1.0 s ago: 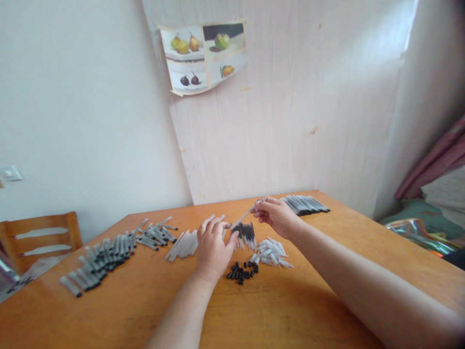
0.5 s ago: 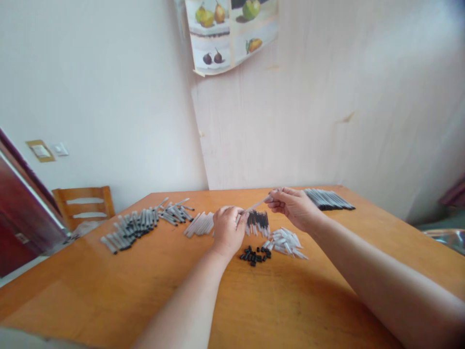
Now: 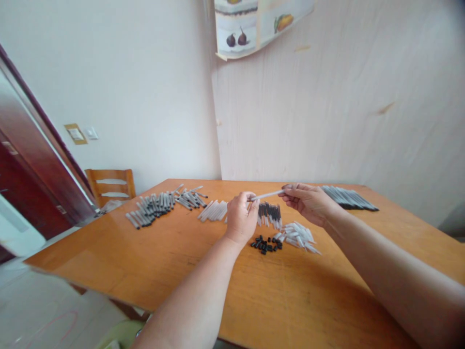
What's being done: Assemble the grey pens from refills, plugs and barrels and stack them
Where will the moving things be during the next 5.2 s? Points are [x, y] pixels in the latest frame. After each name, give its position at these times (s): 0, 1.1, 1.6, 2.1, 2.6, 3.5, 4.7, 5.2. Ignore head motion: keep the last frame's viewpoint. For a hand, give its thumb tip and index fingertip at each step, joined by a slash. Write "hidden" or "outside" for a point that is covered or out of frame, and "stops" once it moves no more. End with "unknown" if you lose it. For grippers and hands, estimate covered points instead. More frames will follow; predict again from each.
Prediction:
grey pen barrel: [267, 195] [272, 187] [266, 196] [260, 197] [258, 192] [227, 196] [230, 192] [235, 198]
right hand: [286, 191]/[287, 190] [290, 185]/[291, 185] [284, 193]/[286, 193] [276, 204]/[278, 203] [272, 206]/[275, 210] [274, 202]/[279, 209] [276, 205]/[279, 211] [287, 209]/[284, 210]

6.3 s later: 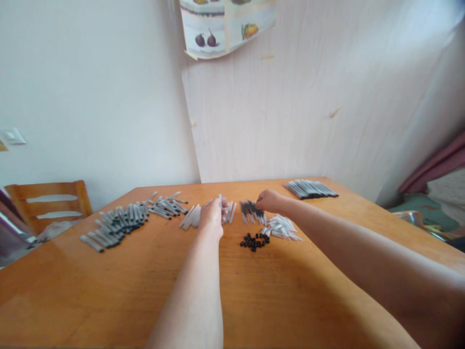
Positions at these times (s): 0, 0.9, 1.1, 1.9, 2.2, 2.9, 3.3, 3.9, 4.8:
grey pen barrel: [220, 202] [222, 200] [222, 199] [222, 200] [226, 199] [241, 207] [250, 208] [250, 211] [252, 213]
black ink refill: hidden hidden hidden [246, 208] [247, 200] [271, 200] [274, 195] [270, 199] [261, 207]
left hand: [223, 198]/[225, 200] [225, 198]/[227, 199] [225, 197]/[227, 199] [225, 199]/[227, 199] [230, 198]/[232, 200] [248, 203]/[253, 204] [257, 210]/[261, 212] [259, 211]/[263, 214] [261, 212]/[265, 215]
right hand: [258, 208]/[259, 210] [244, 216]/[248, 215] unknown

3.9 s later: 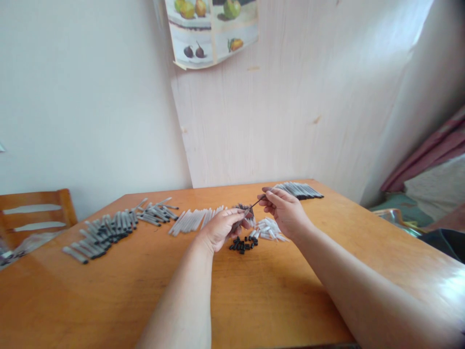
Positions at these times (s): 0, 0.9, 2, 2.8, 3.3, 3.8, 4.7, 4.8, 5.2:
black ink refill: [256, 203] [249, 210] hidden hidden hidden hidden hidden hidden hidden
small black end plug: hidden hidden [253, 238] [255, 211] [252, 207] [251, 208] [251, 211] [251, 212] [254, 216]
left hand: [246, 215]/[251, 217] [248, 215]/[253, 218] [242, 214]/[247, 215] [243, 213]/[249, 215] [246, 215]/[251, 218] [248, 217]/[253, 219] [249, 218]/[254, 221] [249, 218]/[255, 222] [251, 221]/[256, 225]
right hand: [267, 192]/[265, 191] [254, 208]/[249, 208] [263, 243]/[255, 243] [259, 222]/[255, 219] [255, 208]/[256, 210] [254, 210]/[255, 213] [254, 213]/[254, 215] [254, 213]/[255, 216] [255, 215]/[257, 218]

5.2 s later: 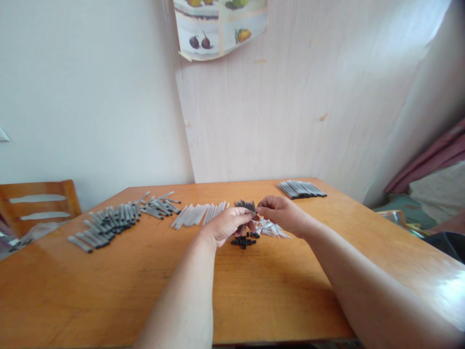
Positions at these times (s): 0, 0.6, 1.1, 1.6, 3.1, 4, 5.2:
grey pen barrel: [247, 215] [250, 216] [250, 214] [240, 204] [241, 202] [239, 201] [233, 199]
small black end plug: [256, 212] [260, 212] [256, 211] [232, 192] [224, 193] [224, 191] [217, 188]
left hand: [254, 216]/[258, 221] [259, 216]/[261, 221] [259, 216]/[261, 221] [241, 199]/[237, 198] [226, 197]/[223, 193] [223, 192]/[225, 189] [236, 197]/[236, 199]
right hand: [258, 211]/[260, 215] [259, 200]/[263, 217] [255, 207]/[263, 216] [245, 215]/[249, 218] [250, 211]/[252, 213] [252, 206]/[251, 218] [271, 232]/[276, 230]

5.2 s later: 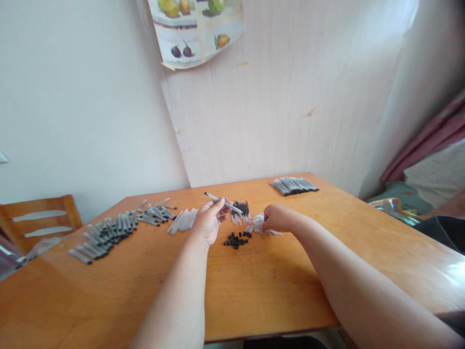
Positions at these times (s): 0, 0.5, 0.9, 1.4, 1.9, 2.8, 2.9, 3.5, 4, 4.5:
translucent pen cap: [262, 221] [256, 218] [256, 217] [250, 217] [248, 210] [242, 208] [242, 207] [241, 204] [241, 202] [239, 206]
right hand: [264, 230]/[269, 228] [264, 222]/[267, 225] [263, 244]/[264, 244] [249, 222]/[248, 223] [247, 210]/[250, 210] [244, 208]/[246, 207] [244, 207]/[246, 207] [246, 204]/[249, 204] [246, 202]/[247, 202] [253, 198]/[255, 203]

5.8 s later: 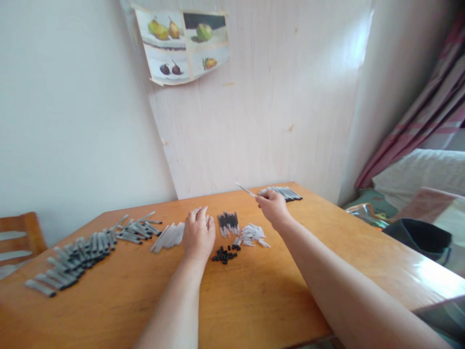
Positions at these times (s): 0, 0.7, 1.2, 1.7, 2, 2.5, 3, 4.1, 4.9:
grey pen barrel: [251, 194] [280, 192] [278, 193] [278, 193] [279, 194] [280, 194] hidden hidden hidden
left hand: [212, 219]/[209, 208] [210, 219]/[206, 211] [210, 220]/[206, 212] [211, 220]/[207, 213] [211, 220]/[208, 213] [210, 219]/[207, 213] [206, 221]/[207, 217] [216, 236]/[213, 238] [211, 232]/[209, 233]
right hand: [258, 199]/[258, 202] [283, 194]/[283, 197] [281, 195]/[282, 198] [280, 198]/[281, 200] [280, 200]/[281, 201] [286, 196]/[285, 196] [263, 195]/[261, 195] [254, 201]/[253, 201] [246, 205]/[243, 203]

